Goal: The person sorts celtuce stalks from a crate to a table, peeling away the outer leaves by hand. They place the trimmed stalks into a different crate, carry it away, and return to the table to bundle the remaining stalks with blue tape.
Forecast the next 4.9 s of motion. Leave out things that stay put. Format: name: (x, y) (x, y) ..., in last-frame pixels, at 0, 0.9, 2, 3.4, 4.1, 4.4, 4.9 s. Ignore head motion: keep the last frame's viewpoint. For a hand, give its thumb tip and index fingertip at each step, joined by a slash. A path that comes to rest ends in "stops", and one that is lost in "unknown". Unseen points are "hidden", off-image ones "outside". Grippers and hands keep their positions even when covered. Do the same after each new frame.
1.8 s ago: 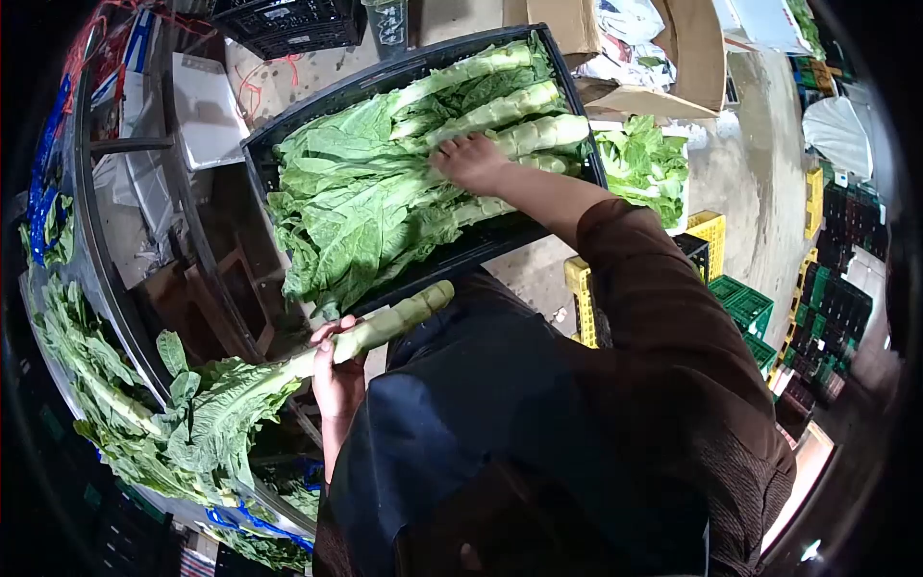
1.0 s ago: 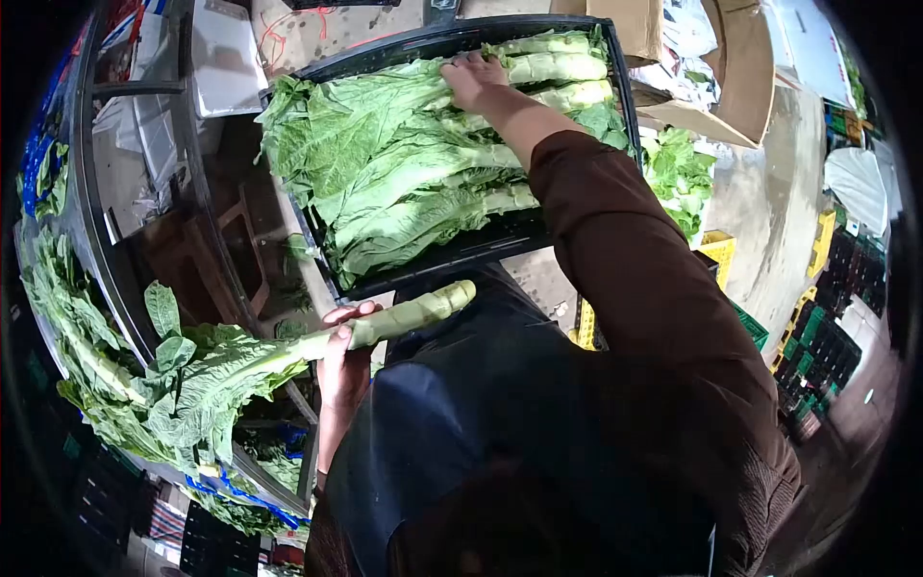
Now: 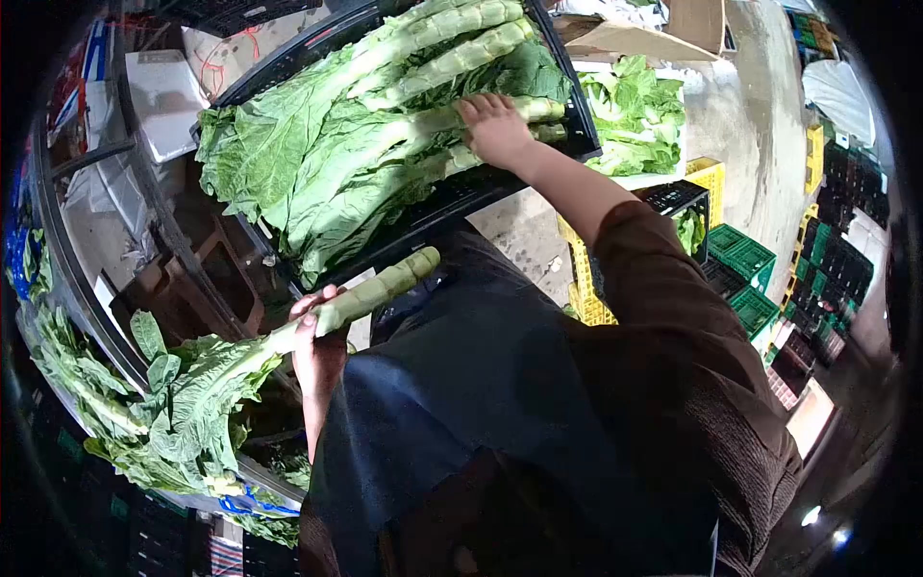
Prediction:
slender leafy celtuce stalk: (288, 336) (329, 303) (380, 232) (386, 152) stops
thick leafy celtuce stalk: (418, 127) (444, 107) (304, 283) (286, 514) (265, 501) (308, 495) (332, 506)
broad-leaved celtuce stalk: hidden hidden (99, 515) (88, 465) (87, 478) (169, 331) (322, 180)
left hand: (308, 318)/(309, 298) (384, 330)/(390, 310) (417, 312)/(414, 246) (275, 529)/(261, 511) (269, 512)/(245, 484) (324, 508)/(292, 475) (347, 518)/(315, 484)
right hand: (463, 130)/(460, 100) (522, 117)/(496, 64) (422, 293)/(395, 226) (114, 468)/(103, 435) (180, 366)/(146, 323) (340, 222)/(327, 163) (412, 137)/(398, 105)

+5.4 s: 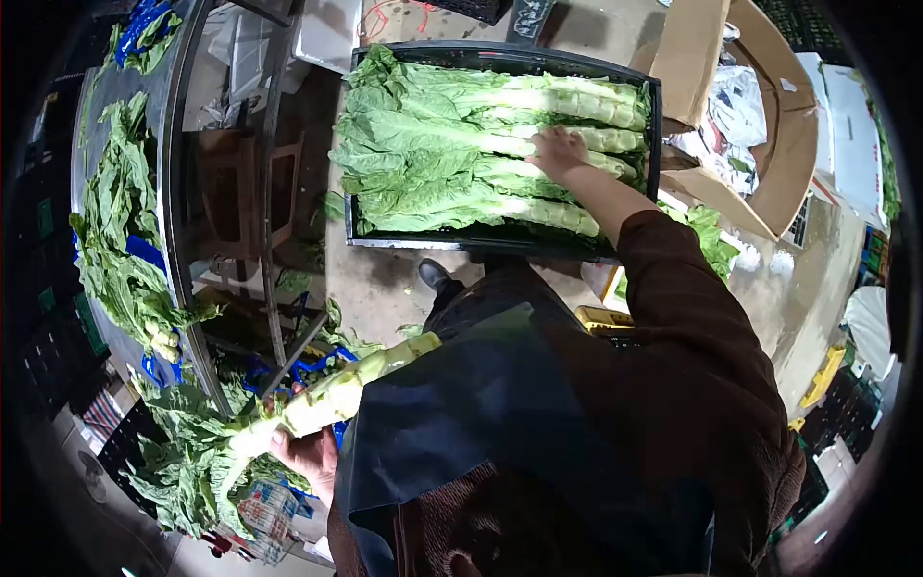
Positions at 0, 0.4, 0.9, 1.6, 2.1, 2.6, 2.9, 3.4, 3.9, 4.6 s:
slender leafy celtuce stalk: (483, 170) (483, 170) (494, 170) (514, 201) (421, 172) (402, 190) (407, 189) (272, 228) (181, 304) (91, 296)
thick leafy celtuce stalk: (260, 436) (255, 415) (253, 421) (255, 434) (252, 425) (262, 433) (263, 427) (277, 388) (191, 347) (64, 299)
left hand: (276, 435)/(266, 394) (275, 412)/(271, 374) (274, 414)/(268, 374) (275, 430)/(264, 387) (277, 415)/(265, 370) (290, 417)/(267, 371) (289, 410)/(270, 366) (336, 367)/(295, 287) (240, 335)/(236, 276) (71, 293)/(77, 284)
right hand: (528, 162)/(535, 144) (526, 159)/(530, 125) (524, 179)/(524, 167) (549, 223)/(552, 195) (472, 206)/(471, 167) (461, 222)/(457, 181) (463, 224)/(459, 183) (342, 253)/(331, 204) (208, 321)/(201, 284) (182, 317)/(173, 280)

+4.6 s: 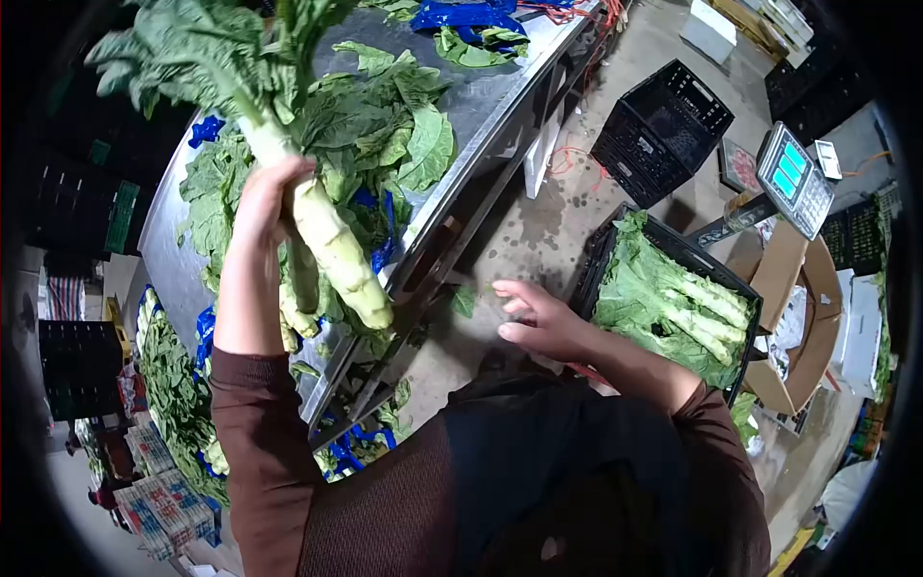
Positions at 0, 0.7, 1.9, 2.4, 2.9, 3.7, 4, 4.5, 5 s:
black plastic crate with celtuce: (668, 309) (668, 309) (671, 330) (677, 330) (671, 335) (664, 385) (684, 420) (663, 507) outside
thick leafy celtuce stalk: (277, 151) (365, 126) (577, 175) (577, 175) (577, 175) hidden hidden hidden hidden
left hand: (306, 158)/(307, 160) (389, 115)/(352, 84) (627, 260)/(610, 240) (602, 268)/(590, 259) (604, 280)/(588, 283) (644, 268)/(632, 275) (719, 290)/(703, 291) (756, 389)/(743, 380) (733, 559)/(733, 544)
right hand: (503, 331)/(496, 287) (598, 387)/(605, 373) (744, 364)/(746, 363) (746, 354)/(741, 360) (744, 353)/(738, 357) (720, 451)/(701, 457) (697, 516)/(677, 514) outside outside

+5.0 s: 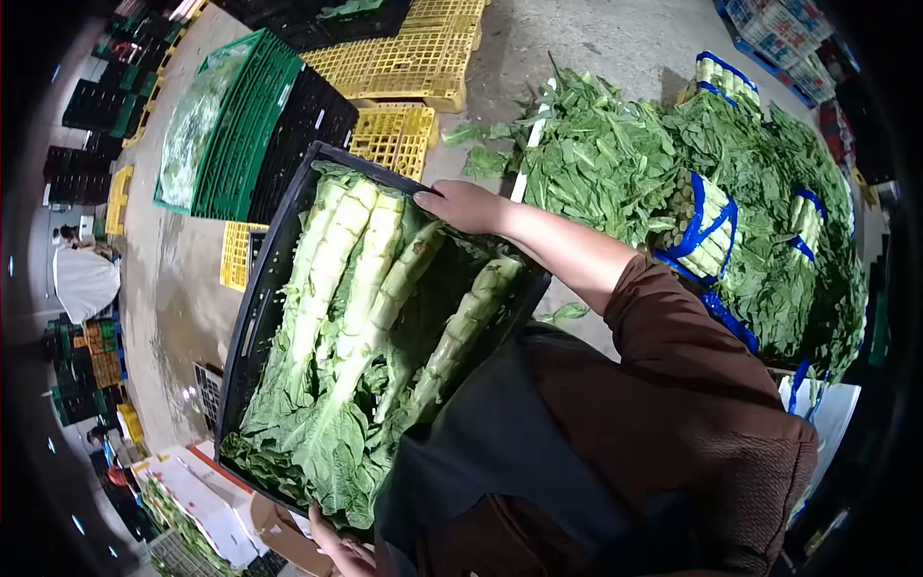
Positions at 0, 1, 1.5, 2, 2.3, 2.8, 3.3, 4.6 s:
black plastic crate with celtuce: (372, 343) outside outside outside outside outside outside outside
left hand: (309, 500)/(317, 492) (284, 42)/(287, 48) outside outside outside outside outside outside
right hand: (415, 199)/(429, 203) (599, 6)/(596, 23) outside outside outside outside outside outside

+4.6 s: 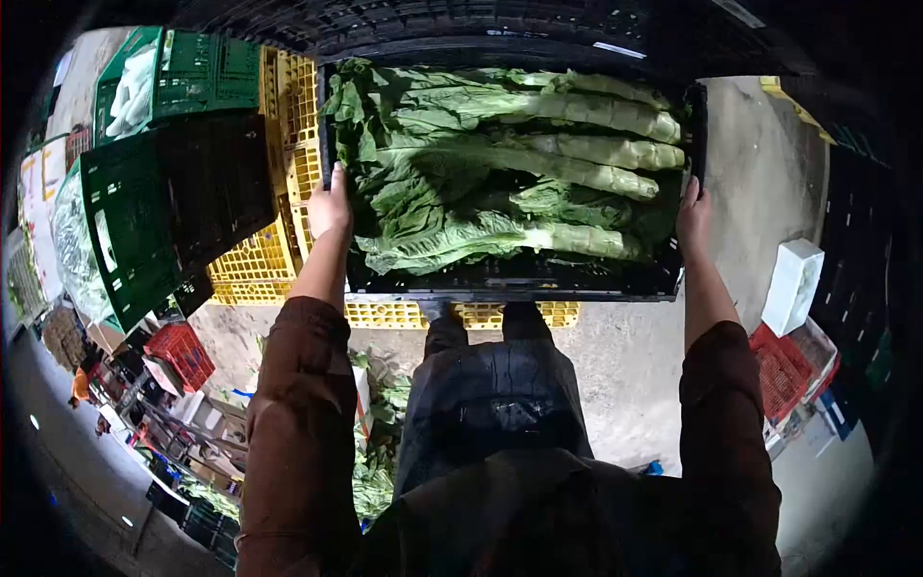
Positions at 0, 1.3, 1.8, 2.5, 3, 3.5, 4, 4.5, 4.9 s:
black plastic crate with celtuce: (508, 176) (335, 260) (335, 260) hidden hidden hidden hidden hidden hidden
left hand: (337, 163)/(332, 178) (402, 485)/(406, 481) (335, 490)/(344, 489) (219, 470)/(222, 466) (237, 449)/(242, 448) (236, 431)/(239, 429) (201, 443)/(204, 441) (184, 464)/(187, 462) (172, 466)/(173, 467)
right hand: (694, 178)/(690, 190) (346, 325)/(361, 319) (274, 273)/(280, 268) (166, 344)/(170, 344) (140, 344)/(141, 339) (154, 329)/(153, 323) (170, 367)/(170, 364) (171, 413)/(172, 410) (173, 401)/(174, 396)

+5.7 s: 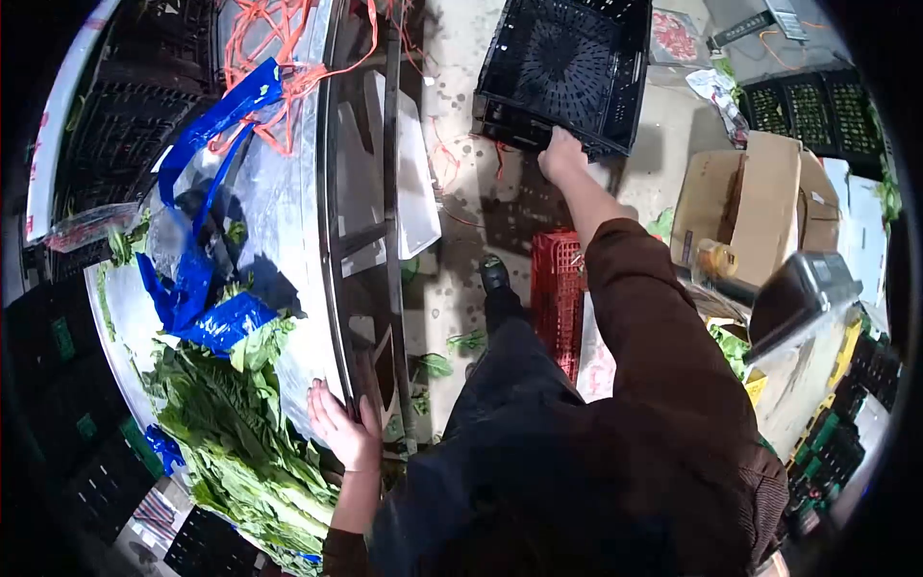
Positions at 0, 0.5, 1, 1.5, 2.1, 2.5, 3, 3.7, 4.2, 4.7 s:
empty black plastic crate: (565, 69) (567, 74) (556, 94) (520, 140) (477, 317) (436, 438) (505, 493) (618, 379) (617, 366) (626, 359)
left hand: (360, 399)/(321, 385) (359, 395)/(318, 381) (358, 401)/(320, 389) (362, 411)/(320, 392) (424, 549)/(388, 524) outside/(364, 559) outside (545, 458)/(535, 436) (548, 452)/(537, 441) (555, 463)/(544, 455)
right hand: (552, 149)/(556, 132) (549, 124)/(557, 115) (567, 107)/(580, 100) (635, 165)/(640, 147) (560, 555)/(559, 548) outside outside (602, 517)/(603, 508) (579, 472)/(590, 447) (556, 439)/(564, 414)

